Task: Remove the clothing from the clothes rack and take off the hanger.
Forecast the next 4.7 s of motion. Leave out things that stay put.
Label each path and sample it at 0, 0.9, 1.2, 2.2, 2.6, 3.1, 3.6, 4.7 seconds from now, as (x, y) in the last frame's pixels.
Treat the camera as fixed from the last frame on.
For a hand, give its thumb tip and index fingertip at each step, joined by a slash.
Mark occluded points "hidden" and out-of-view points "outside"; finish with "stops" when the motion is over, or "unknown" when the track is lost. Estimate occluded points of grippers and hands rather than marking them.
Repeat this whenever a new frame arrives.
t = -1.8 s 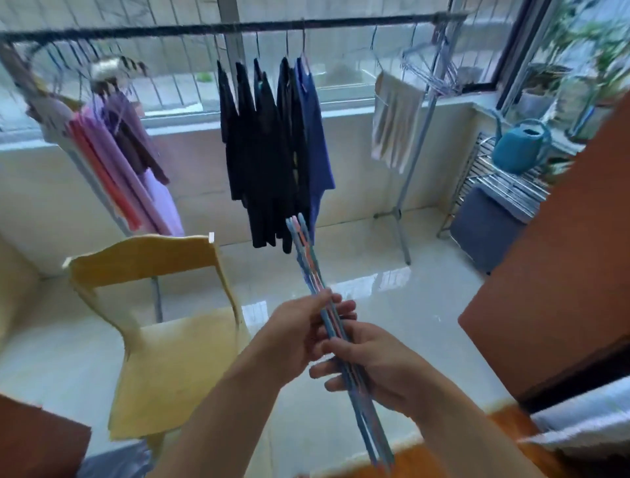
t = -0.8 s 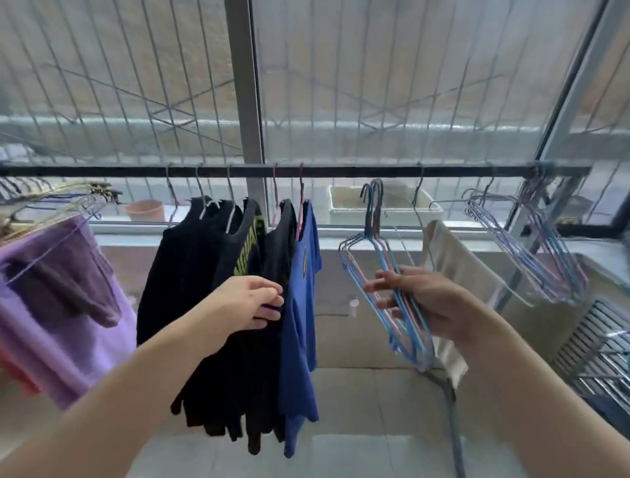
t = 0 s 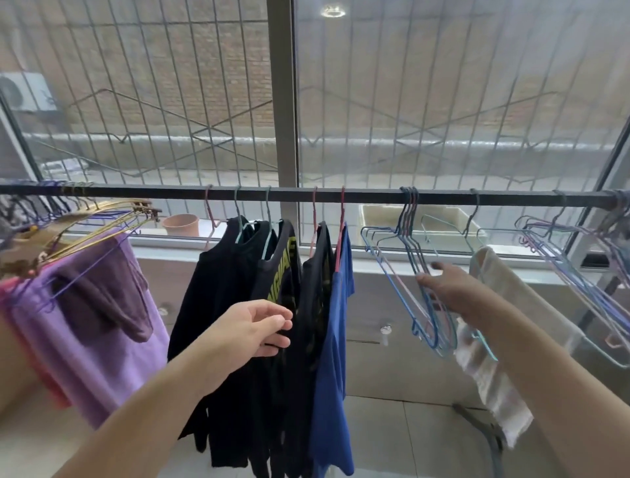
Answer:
bunch of blue wire hangers: (411, 276) (392, 261) (392, 261) (392, 261) hidden hidden hidden hidden
bunch of pink and teal hangers: (276, 222) (269, 232) (270, 233) (299, 459) hidden hidden hidden hidden
blue T-shirt: (335, 355) (315, 357) (317, 356) outside hidden hidden hidden hidden
black T-shirt with large yellow print: (279, 296) (302, 346) hidden hidden hidden hidden hidden hidden
black shirt with small white logo: (207, 310) (251, 328) (265, 330) outside hidden hidden hidden hidden
left hand: (277, 320)/(290, 319) (249, 251)/(260, 249) (265, 238)/(274, 240) outside unknown
right hand: (416, 277)/(427, 271) (284, 246)/(280, 236) (270, 246)/(263, 238) outside unknown

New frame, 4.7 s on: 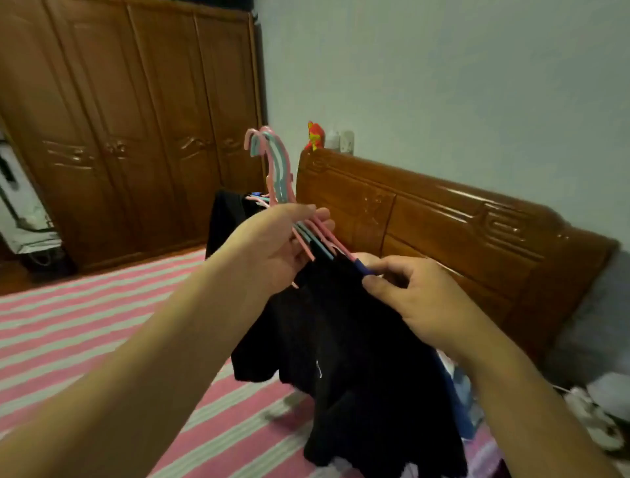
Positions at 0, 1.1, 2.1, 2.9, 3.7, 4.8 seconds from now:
bunch of pink and teal hangers: (287, 207) (249, 421) (287, 376) (309, 373) (281, 399) (274, 425)
blue T-shirt: (366, 269) (327, 388) (403, 245) (407, 298) stops
black shirt with small yellow logo: hidden (336, 450) (327, 374) (346, 366) (324, 378) (333, 402)
black shirt with small white logo: (330, 355) hidden (291, 411) (365, 411) hidden hidden
left hand: (316, 215)/(323, 216) (262, 407)/(263, 400) (287, 369)/(282, 363) (312, 365)/(314, 360) (297, 389)/(298, 389) (265, 406)/(270, 400)
right hand: (360, 277)/(354, 276) (398, 420)/(397, 414) (456, 153)/(449, 154) (360, 289)/(351, 289) (341, 396)/(339, 395) (380, 410)/(378, 408)

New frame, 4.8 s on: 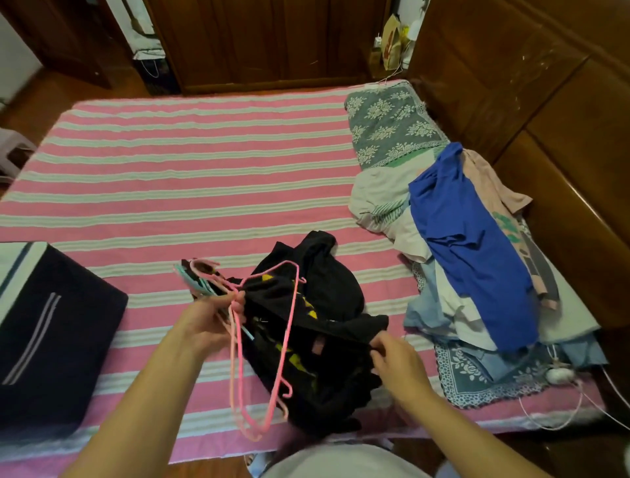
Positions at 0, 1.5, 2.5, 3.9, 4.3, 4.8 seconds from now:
bunch of pink and teal hangers: (241, 320) (328, 258) (270, 287) (189, 326) (308, 261) (340, 235)
black shirt with small yellow logo: (330, 315) (571, 203) (413, 217) stops
black T-shirt with large yellow print: (295, 350) (339, 289) (323, 286) (332, 280) (517, 179) (570, 210)
black shirt with small white logo: hidden (328, 315) hidden (214, 418) (298, 320) (345, 302)
left hand: (240, 298)/(244, 294) (325, 243)/(328, 242) (272, 280)/(275, 272) (194, 299)/(188, 291) (302, 245)/(300, 237) (336, 226)/(327, 218)
right hand: (374, 352)/(373, 349) outside (316, 317)/(314, 309) (385, 213)/(379, 217) outside outside

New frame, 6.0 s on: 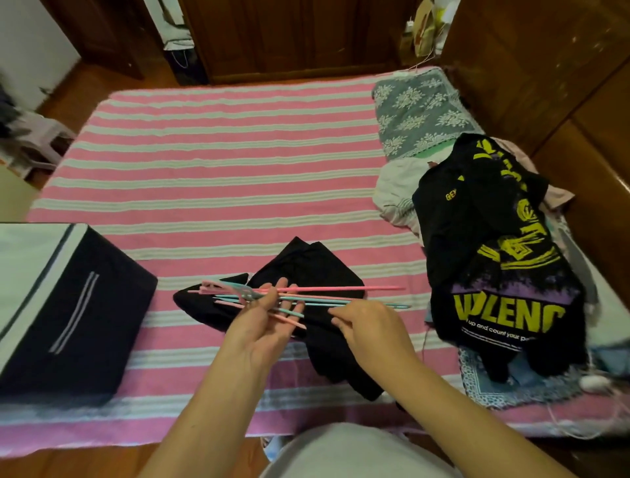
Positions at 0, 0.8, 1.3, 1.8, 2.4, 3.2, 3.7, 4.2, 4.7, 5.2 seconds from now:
bunch of pink and teal hangers: (281, 299) (280, 294) (170, 366) (137, 345) (335, 235) (323, 247) (266, 249) (222, 260) (34, 415) (88, 372)
black T-shirt with grey print: (320, 281) (341, 319) (278, 317) (315, 314) outside (477, 235) stops
black shirt with small white logo: (361, 328) (309, 347) (162, 288) (101, 372) (320, 290) (386, 288) (282, 329) (191, 367) (241, 342) (230, 345)
left hand: (280, 294)/(278, 285) (270, 278)/(260, 273) (170, 326)/(178, 338) (139, 306)/(123, 315) (324, 217)/(330, 211) (306, 244)/(291, 237) (242, 240)/(248, 224) (184, 244)/(175, 229) (75, 345)/(50, 374) (123, 320)/(109, 325)
right hand: (332, 315)/(331, 313) (398, 350)/(396, 345) (312, 302)/(311, 308) (363, 247)/(363, 251) unknown

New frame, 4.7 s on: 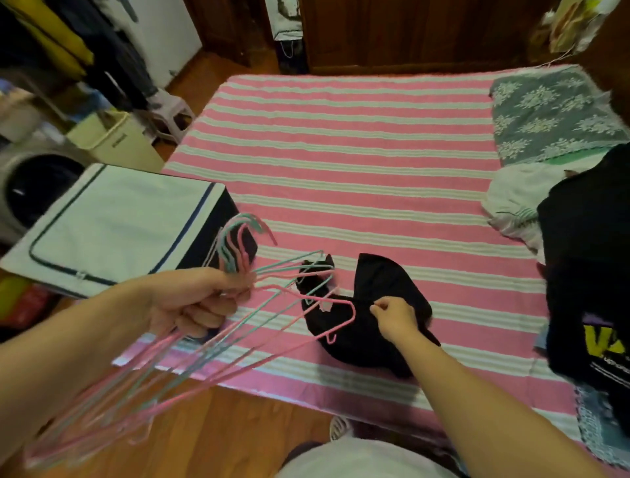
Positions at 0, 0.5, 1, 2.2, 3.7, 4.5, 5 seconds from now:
bunch of pink and teal hangers: (222, 330) (247, 307) (483, 194) (512, 335) outside outside hidden
black shirt with small white logo: (369, 315) (376, 313) outside outside hidden hidden hidden
left hand: (251, 280)/(234, 299) (275, 270)/(269, 271) (475, 157)/(491, 147) (494, 316)/(481, 297) outside unknown
right hand: (372, 306)/(372, 307) (424, 253)/(423, 257) unknown

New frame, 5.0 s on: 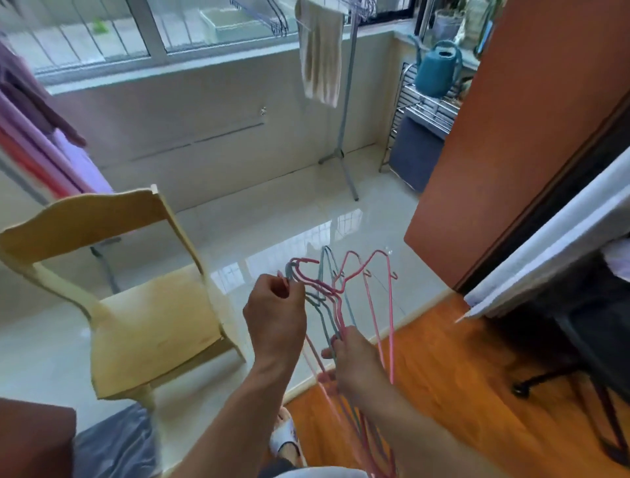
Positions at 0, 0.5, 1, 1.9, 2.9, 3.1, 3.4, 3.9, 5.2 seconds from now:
bunch of pink and teal hangers: (340, 330) (285, 240) (280, 180) (295, 135) (291, 132) (287, 140) (285, 136) (268, 105) outside
left hand: (294, 276)/(293, 287) (271, 177)/(270, 183) (271, 135)/(269, 137) (258, 97)/(263, 109) (266, 103)/(262, 103) (264, 104)/(266, 106) (263, 86)/(266, 91) (239, 47)/(243, 56) outside
right hand: (334, 343)/(327, 341) (300, 246)/(293, 249) (286, 184)/(280, 190) (320, 146)/(313, 150) (303, 133)/(298, 139) (309, 137)/(303, 140) (296, 142)/(289, 146) (268, 113)/(259, 114) outside

